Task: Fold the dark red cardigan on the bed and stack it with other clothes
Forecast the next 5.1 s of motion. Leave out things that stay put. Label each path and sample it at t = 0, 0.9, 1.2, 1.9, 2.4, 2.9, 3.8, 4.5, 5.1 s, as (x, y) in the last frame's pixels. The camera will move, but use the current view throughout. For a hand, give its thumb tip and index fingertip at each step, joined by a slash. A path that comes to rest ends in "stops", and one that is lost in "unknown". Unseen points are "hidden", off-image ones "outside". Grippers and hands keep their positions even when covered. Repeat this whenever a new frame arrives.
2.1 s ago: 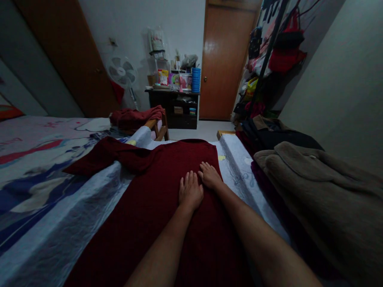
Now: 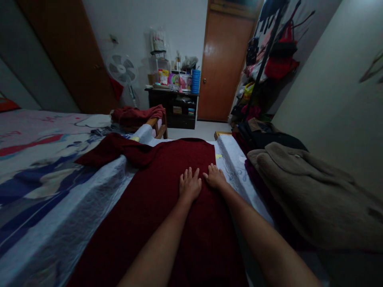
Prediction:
left hand: (200, 179)/(198, 169) (197, 207)/(198, 192) (198, 208)/(197, 194) (200, 238)/(199, 215) (185, 241)/(184, 218) (177, 220)/(177, 203) (172, 199)/(172, 197) (146, 173)/(143, 164) (137, 166)/(129, 154)
right hand: (203, 173)/(209, 166) (207, 206)/(209, 191) (211, 218)/(215, 199) (209, 245)/(208, 221) (211, 225)/(208, 217) (184, 206)/(185, 192) (183, 177)/(184, 177) (183, 178)/(183, 173) (183, 178)/(182, 174)

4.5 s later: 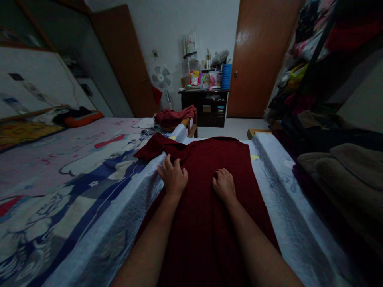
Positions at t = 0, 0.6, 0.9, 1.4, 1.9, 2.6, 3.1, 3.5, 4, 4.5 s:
dark red cardigan: (200, 195) (200, 194) (200, 195) (208, 199) (203, 203) (212, 210) (224, 211) (224, 206) (223, 204) (233, 204)
left hand: (183, 169)/(180, 161) (175, 162)/(168, 151) (172, 159)/(166, 149) (204, 181)/(208, 164) (177, 193)/(177, 180) (161, 215)/(161, 208) (196, 243)/(201, 220) (193, 217)/(195, 206) (188, 212)/(191, 200) (217, 227)/(218, 211)
right hand: (215, 178)/(215, 173) (215, 178)/(214, 173) (215, 178)/(214, 173) (214, 174)/(213, 166) (213, 175)/(214, 165) (253, 167)/(256, 162) (258, 189)/(251, 183) (243, 186)/(246, 183) (252, 180)/(246, 176) (280, 175)/(277, 171)

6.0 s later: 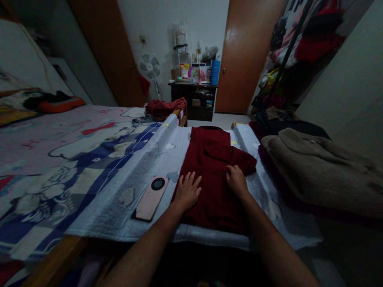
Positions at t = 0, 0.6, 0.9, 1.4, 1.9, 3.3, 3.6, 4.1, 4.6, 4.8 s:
left hand: (200, 188)/(201, 177) (200, 187)/(202, 178) (200, 187)/(202, 177) (202, 181)/(202, 172) (191, 200)/(196, 192) (200, 179)/(200, 168) (197, 152)/(200, 150) (205, 155)/(202, 149) (197, 139)/(198, 137) (199, 141)/(200, 138)
right hand: (228, 173)/(225, 168) (226, 179)/(225, 171) (223, 183)/(221, 174) (220, 191)/(220, 179) (233, 191)/(226, 186) (212, 184)/(212, 173) (213, 157)/(209, 157) (211, 155)/(214, 149) stops

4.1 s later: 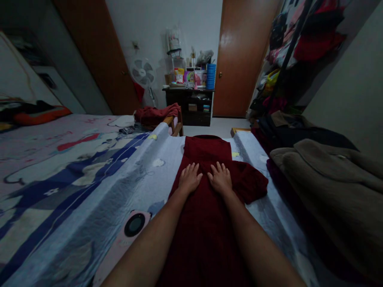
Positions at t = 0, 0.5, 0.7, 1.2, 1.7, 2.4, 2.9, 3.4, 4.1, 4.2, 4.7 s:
dark red cardigan: (205, 195) (204, 188) (204, 187) (207, 185) (211, 188) (211, 189) (211, 189) (209, 190) (210, 190) (212, 190) (214, 186)
left hand: (201, 175)/(197, 165) (191, 152)/(192, 149) (193, 155)/(195, 151) (193, 155)/(193, 147) stops
right hand: (208, 174)/(212, 165) (208, 174)/(211, 165) (208, 174)/(211, 165) (218, 169)/(216, 166) (240, 170)/(240, 164) (223, 180)/(224, 178) (230, 179)/(229, 180) (219, 191)/(219, 183) (227, 183)/(224, 184) (236, 170)/(232, 171) (248, 158)/(247, 153)

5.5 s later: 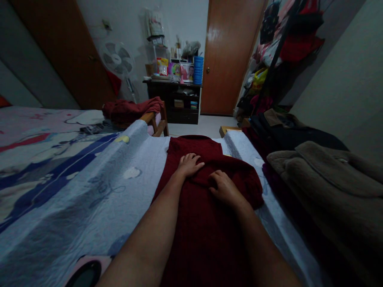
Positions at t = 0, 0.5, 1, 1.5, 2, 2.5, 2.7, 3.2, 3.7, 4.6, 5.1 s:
left hand: (203, 163)/(201, 158) (190, 161)/(190, 154) (191, 161)/(191, 153) (179, 155)/(177, 147) (183, 153)/(181, 145) (185, 150)/(180, 142) (183, 148)/(180, 143) (180, 149)/(181, 143) (180, 153)/(181, 150) (188, 153)/(182, 147) (184, 185)/(181, 174)
right hand: (213, 187)/(209, 181) (219, 181)/(213, 181) (197, 164)/(193, 161) (197, 167)/(202, 159) unknown

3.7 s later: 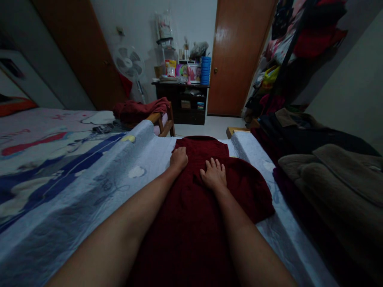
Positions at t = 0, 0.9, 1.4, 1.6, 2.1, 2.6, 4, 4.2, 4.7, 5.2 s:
dark red cardigan: (197, 199) (197, 203) (197, 203) (197, 203) (204, 210) (205, 214) (203, 214) (202, 214) (199, 217) (203, 210)
left hand: (185, 154)/(186, 151) (192, 154)/(187, 147) (187, 187)/(185, 175) (185, 207)/(182, 190) (183, 212)/(182, 194) (199, 197)/(196, 179) (184, 239)/(184, 205) (185, 251)/(192, 217) (197, 206)/(202, 189) (190, 158)/(194, 162)
right hand: (202, 170)/(207, 161) (202, 170)/(206, 161) (202, 170)/(206, 161) (202, 169)/(207, 161) (212, 189)/(214, 180) (261, 187)/(256, 185) (236, 236)/(236, 214) (236, 237)/(236, 213) (225, 236)/(216, 203) (222, 280)/(196, 246)

